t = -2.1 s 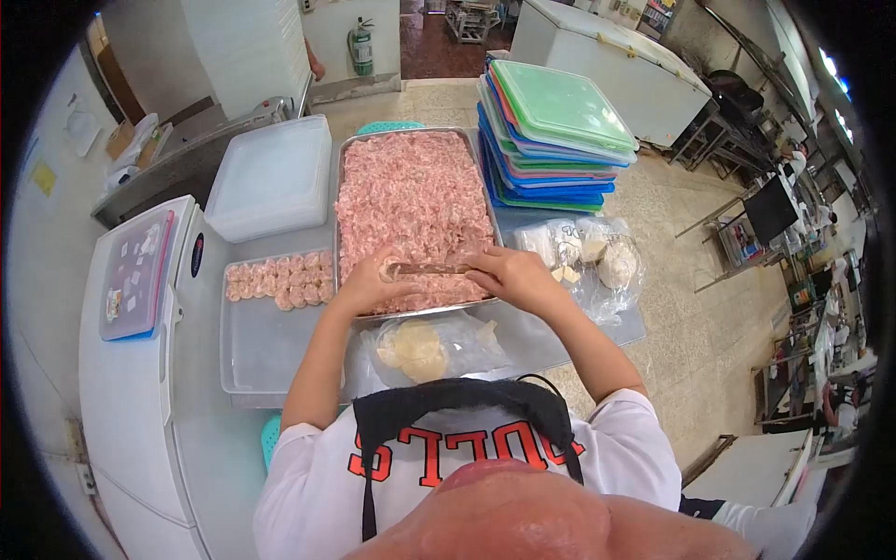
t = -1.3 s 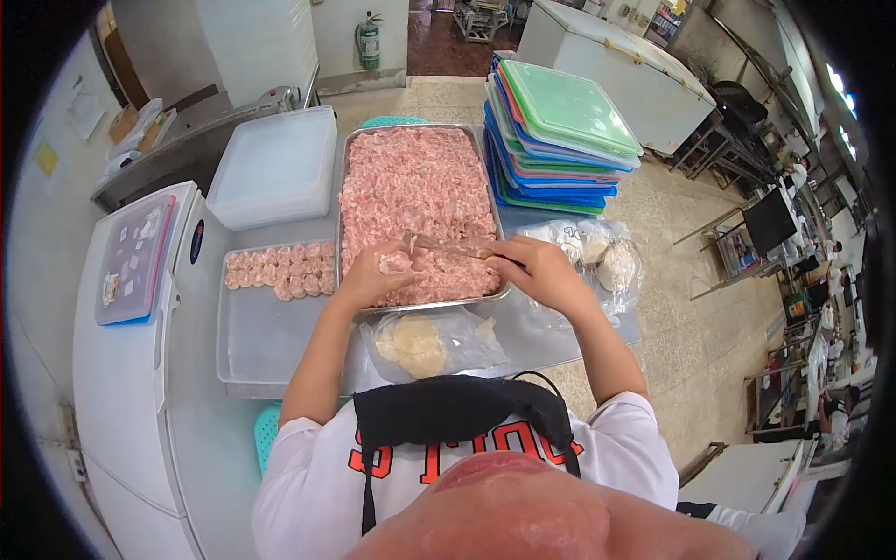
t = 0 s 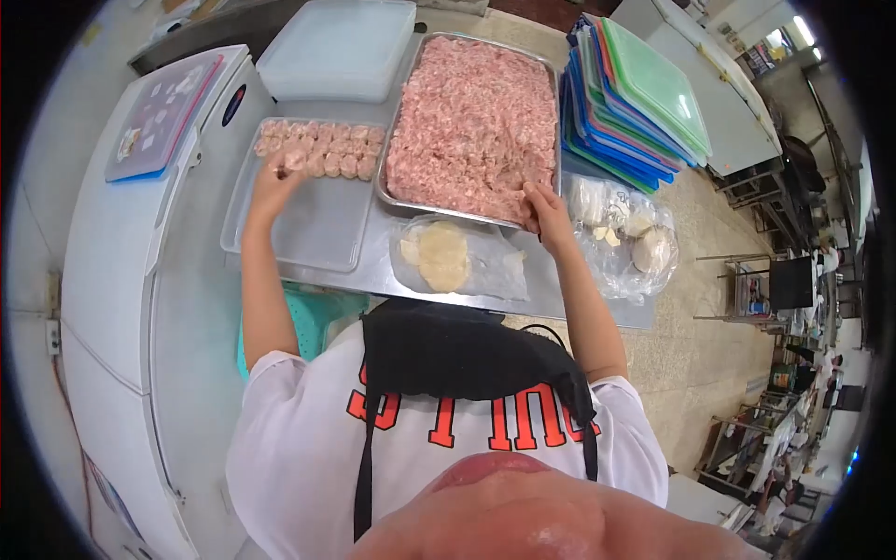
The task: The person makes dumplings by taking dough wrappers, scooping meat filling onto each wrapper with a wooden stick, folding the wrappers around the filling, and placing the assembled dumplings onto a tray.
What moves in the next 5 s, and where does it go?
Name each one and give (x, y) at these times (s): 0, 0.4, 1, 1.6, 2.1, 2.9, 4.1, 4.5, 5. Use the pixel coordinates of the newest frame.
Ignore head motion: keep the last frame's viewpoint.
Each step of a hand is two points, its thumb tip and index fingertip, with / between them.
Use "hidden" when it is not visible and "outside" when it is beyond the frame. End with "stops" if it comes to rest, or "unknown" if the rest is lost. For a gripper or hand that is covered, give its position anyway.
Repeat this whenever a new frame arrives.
wooden-handled filling spreader: (526, 174) (522, 165) (521, 168) (526, 185) (527, 197) (544, 178) (529, 154) (517, 160) (498, 184)
open-topped meat dumpling: (293, 160) (279, 184) (306, 162) stops
round dumpling wrapper: hidden hidden hidden hidden (446, 252) (449, 262) (472, 191) (456, 192) (436, 167)
bunch of pale yellow dough wrappers: (442, 255) (442, 255) (442, 255) (442, 255) (442, 255) (447, 268) (468, 209) (446, 209) (465, 203)
left hand: (311, 171)/(303, 156) (289, 181)/(266, 159) (316, 163)/(301, 131) (446, 239)/(446, 232) (295, 217)/(287, 210) (454, 245)/(453, 237) (462, 169)/(472, 169) (462, 183)/(459, 182) (427, 147)/(436, 142)
right hand: (527, 182)/(515, 187) (529, 180)/(516, 183) (527, 184)/(517, 185) (548, 194)/(550, 196) (548, 211)/(552, 213) (565, 186)/(567, 190) (552, 176)/(545, 189) (537, 177)/(524, 187) (486, 211)/(496, 224)

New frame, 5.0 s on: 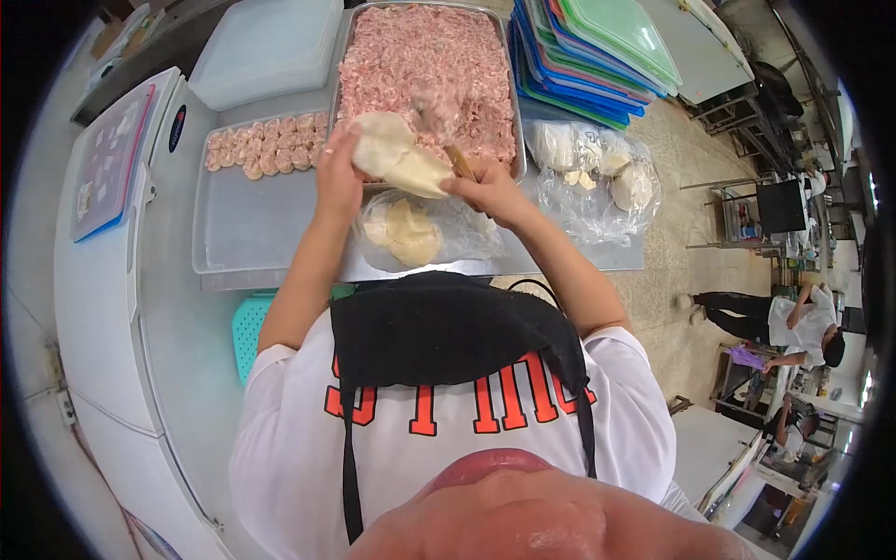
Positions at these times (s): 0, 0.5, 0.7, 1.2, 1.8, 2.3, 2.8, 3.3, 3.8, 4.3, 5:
wooden-handled filling spreader: (449, 147) (439, 134) (430, 140) (497, 134) (464, 157) (439, 145) (470, 110) (457, 134) (501, 135) (460, 139) (457, 140)
round dumpling wrapper: (381, 143) (399, 143) (391, 138) (353, 144) (395, 160) (394, 128) (398, 109) (412, 125) (407, 128) (410, 137) (398, 134)
bunch of pale yellow dough wrappers: (423, 172) (426, 226) stops
left hand: (366, 125)/(376, 117) (370, 121)/(390, 110) (350, 116)/(388, 109) (316, 129)/(343, 113) (369, 137)/(392, 131) (350, 98)/(386, 85) (367, 82)/(394, 80) (435, 141)/(437, 117) (423, 149)/(418, 109) (433, 148)/(428, 137) (432, 154)/(425, 133)
right hand: (442, 178)/(455, 189) (454, 150)/(452, 161) (471, 153)/(471, 144) (525, 137)/(532, 140) (496, 168)/(494, 179) (486, 157)/(481, 141) (499, 137)/(490, 117) (498, 151)/(487, 139) (531, 146)/(526, 141) (502, 158)/(498, 144) (498, 159)/(491, 143)

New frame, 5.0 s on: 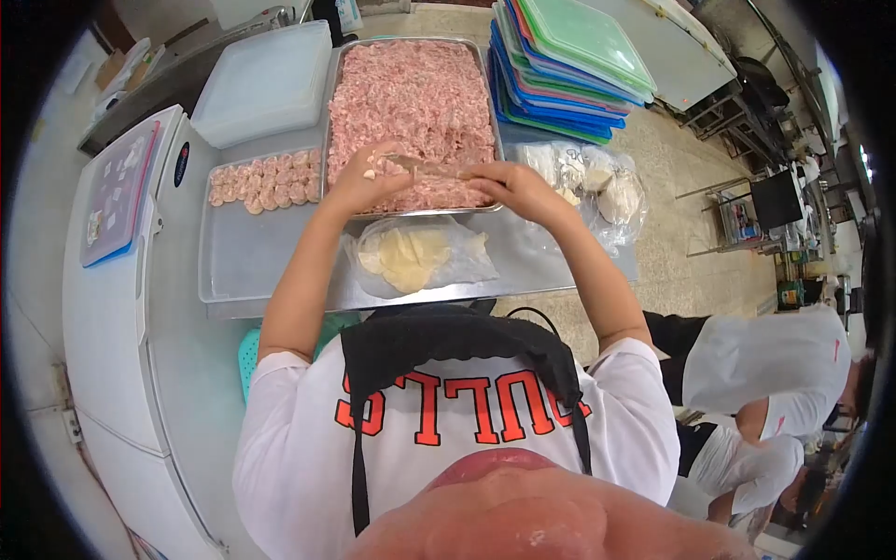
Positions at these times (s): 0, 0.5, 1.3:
wooden-handled filling spreader: (435, 168) (475, 162) (427, 140)
left hand: (414, 183)/(407, 164) (405, 184)/(393, 152) (416, 177)/(404, 133)
right hand: (474, 182)/(468, 168) (508, 177)/(503, 169) (466, 159)/(464, 145)

